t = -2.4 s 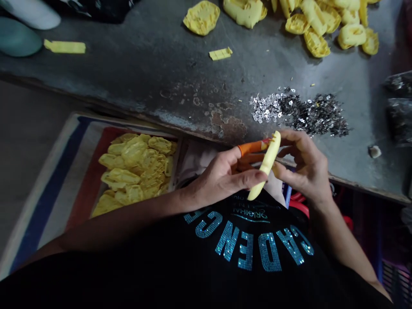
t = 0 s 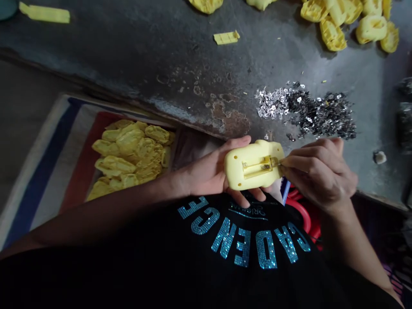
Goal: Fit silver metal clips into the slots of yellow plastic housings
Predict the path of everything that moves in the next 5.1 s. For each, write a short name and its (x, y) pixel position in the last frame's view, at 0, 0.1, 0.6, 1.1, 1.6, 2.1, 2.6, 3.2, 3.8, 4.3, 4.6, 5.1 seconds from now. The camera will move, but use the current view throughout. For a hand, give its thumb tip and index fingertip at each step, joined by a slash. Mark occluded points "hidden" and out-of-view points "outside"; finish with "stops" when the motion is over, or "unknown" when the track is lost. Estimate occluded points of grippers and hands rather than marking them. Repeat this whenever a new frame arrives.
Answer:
yellow plastic housing: (254, 165) (258, 168) (263, 177) (261, 170) (258, 164) (260, 160) (256, 166) (258, 166) (254, 160) (257, 165) (249, 165) (226, 143)
small silver metal clip: (276, 161) (279, 164) (282, 172) (271, 165) (270, 158) (272, 158) (274, 158) (271, 159) hidden hidden hidden hidden
left hand: (254, 137)/(278, 167) (257, 138)/(281, 172) (267, 147)/(287, 184) (263, 146)/(282, 167) (259, 146)/(277, 147) (261, 158)/(263, 141) (254, 147)/(274, 156) (256, 149)/(274, 153) (246, 138)/(273, 152) (258, 170)/(263, 137) (248, 181)/(258, 142) (213, 160)/(223, 146)
right hand: (281, 166)/(278, 164) (285, 170)/(279, 167) (282, 183)/(280, 190) (295, 164)/(293, 156) (270, 159)/(278, 133) (268, 156)/(274, 159) (272, 158)/(281, 163) (267, 161)/(278, 161) (272, 160)/(263, 154) (265, 160)/(269, 126) (255, 161)/(263, 128) (236, 140)/(229, 94)

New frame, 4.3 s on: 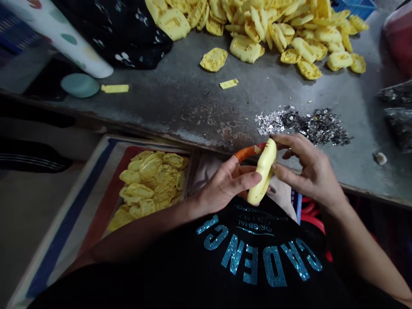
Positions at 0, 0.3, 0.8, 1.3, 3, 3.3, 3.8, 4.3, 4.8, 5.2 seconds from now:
yellow plastic housing: (263, 172) (256, 172) (236, 156) hidden hidden hidden hidden hidden hidden hidden
yellow plastic housing: (214, 59) (214, 59) (214, 59) (214, 59) (219, 206) (217, 190) (244, 172) (250, 182) (255, 182) (257, 184)
silver metal clip: hidden hidden hidden hidden hidden (297, 157) (278, 161) (274, 155) (278, 157) (276, 160)
left hand: (263, 173)/(265, 150) (256, 182)/(261, 154) (227, 170)/(233, 160) unknown
right hand: (268, 167)/(267, 140) (261, 169)/(263, 142) (243, 153)/(236, 122) (229, 77)/(223, 70) (293, 155)/(290, 156) (301, 162)/(300, 159) (287, 166)/(286, 163) (277, 162)/(276, 157) (279, 169)/(277, 159) (279, 172)/(274, 163)

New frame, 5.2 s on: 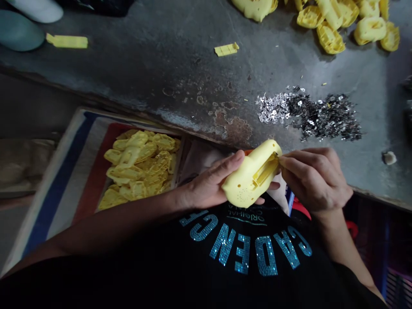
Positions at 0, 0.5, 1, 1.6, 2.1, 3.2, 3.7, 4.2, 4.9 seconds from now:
yellow plastic housing: (252, 174) (253, 175) (256, 178) (255, 184) (267, 178) (264, 181) (262, 179) (248, 173) (230, 151)
silver metal clip: (277, 157) (275, 157) hidden hidden hidden hidden hidden hidden (245, 160)
left hand: (246, 152)/(273, 155) (244, 146)/(277, 159) (264, 175)/(275, 162) (287, 195)/(282, 178) (283, 212)/(283, 153) (275, 219)/(289, 165) (277, 215)/(288, 172) unknown
right hand: (278, 170)/(274, 161) (281, 166)/(276, 159) (273, 173)/(277, 157) (281, 174)/(290, 164) (284, 175)/(301, 163) (285, 186)/(305, 180) (280, 184)/(300, 178) (269, 179)/(266, 172) (300, 140)/(300, 142)

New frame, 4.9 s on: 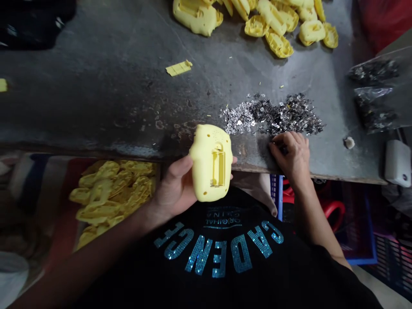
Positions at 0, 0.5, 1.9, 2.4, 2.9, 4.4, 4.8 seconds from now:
yellow plastic housing: (211, 163) (217, 162) (240, 193) (240, 189) (239, 190) (241, 183) (217, 161)
small silver metal clip: hidden (269, 142) (249, 182) (246, 181) (249, 180) hidden hidden
left hand: (188, 152)/(223, 137) (201, 153)/(226, 138) (228, 176)/(256, 172) (225, 170)/(258, 168) (223, 172)/(255, 175) (237, 194)/(245, 176) (204, 174)/(214, 143)
right hand: (271, 143)/(272, 144) (273, 145)/(273, 145) (257, 188)/(245, 188) (255, 188)/(242, 186) (260, 189)/(250, 187) (250, 176)/(255, 150) (246, 148)/(243, 126)

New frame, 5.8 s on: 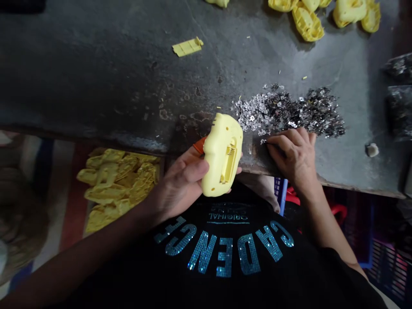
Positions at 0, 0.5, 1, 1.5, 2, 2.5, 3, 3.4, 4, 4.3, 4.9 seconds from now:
yellow plastic housing: (222, 154) (229, 168) (250, 197) (255, 207) (255, 201) (249, 200) (248, 201) (248, 208) (246, 210) (244, 212) (243, 215)
small silver metal clip: hidden hidden (262, 180) (265, 186) (263, 187) (257, 188) (255, 190) (256, 194) (253, 197) (252, 201) (258, 201)
left hand: (208, 159)/(226, 138) (216, 169)/(234, 149) (241, 189)/(258, 172) (243, 198)/(267, 182) (245, 200)/(259, 171) (233, 193)/(262, 173) (231, 198)/(264, 172) (229, 203)/(263, 174) (224, 208)/(262, 174) (226, 203)/(263, 182) (225, 219)/(258, 182)
right hand: (269, 143)/(268, 144) (273, 144)/(275, 149) (266, 180)/(266, 181) (268, 187)/(270, 189) (267, 185)/(269, 190) (271, 184)/(264, 185) (271, 193)/(256, 191) (268, 198)/(254, 200) (271, 198)/(254, 206) (269, 205)/(250, 208) (261, 202)/(261, 205)

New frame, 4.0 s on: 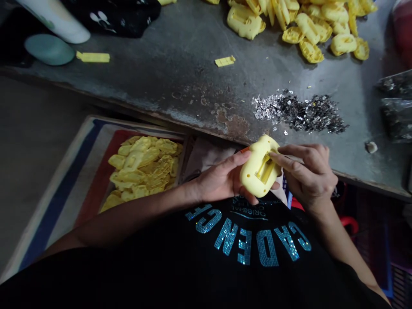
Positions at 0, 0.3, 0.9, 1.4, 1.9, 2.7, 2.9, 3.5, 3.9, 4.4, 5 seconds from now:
small silver metal clip: (268, 154) (267, 156) (272, 156) (276, 158) (276, 153) (268, 157) (269, 157) (271, 159) (273, 159) (270, 158) (268, 157)
left hand: (249, 149)/(274, 147) (249, 150)/(275, 152) (251, 152)/(271, 147) (252, 156)/(272, 157) (253, 152)/(273, 152) (252, 152)/(274, 150) (251, 152)/(272, 149) (256, 159)/(273, 152) (255, 157)/(275, 155) (256, 157)/(274, 153) (253, 153)/(277, 156)
right hand: (281, 162)/(269, 154) (279, 164)/(266, 156) (274, 158)/(274, 156) (276, 160)/(283, 165) (279, 156)/(278, 155) (279, 164)/(269, 157) (279, 163)/(271, 157) (273, 161)/(275, 163) (275, 158)/(280, 164) (272, 157)/(275, 160) (279, 165)/(268, 156)

